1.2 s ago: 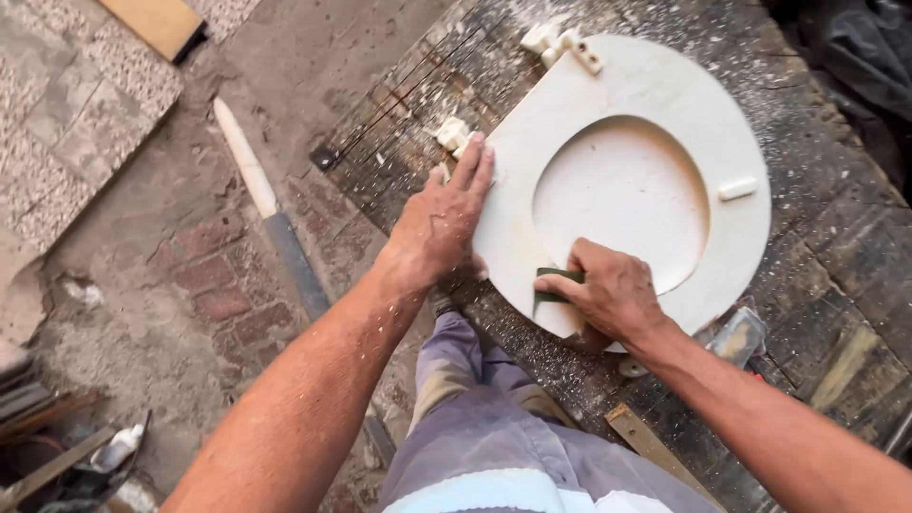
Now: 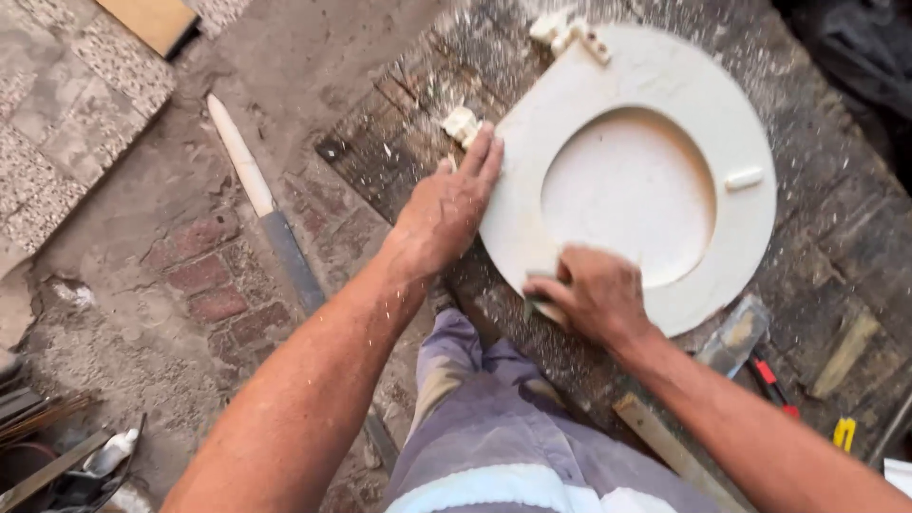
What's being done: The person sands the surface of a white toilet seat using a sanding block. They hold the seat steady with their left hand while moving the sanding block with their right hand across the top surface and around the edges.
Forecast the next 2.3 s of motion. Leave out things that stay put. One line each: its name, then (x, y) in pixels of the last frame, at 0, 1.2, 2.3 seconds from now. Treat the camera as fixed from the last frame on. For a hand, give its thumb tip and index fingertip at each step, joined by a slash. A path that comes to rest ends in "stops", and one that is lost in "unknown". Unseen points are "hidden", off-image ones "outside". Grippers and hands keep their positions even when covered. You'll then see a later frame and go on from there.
dark green sanding block: (542, 296) (574, 322) (516, 330)
left hand: (469, 213)/(492, 147) (558, 305)/(545, 298) (509, 297)/(513, 299)
right hand: (524, 283)/(568, 285) (570, 321)/(569, 310) (508, 332)/(531, 289)

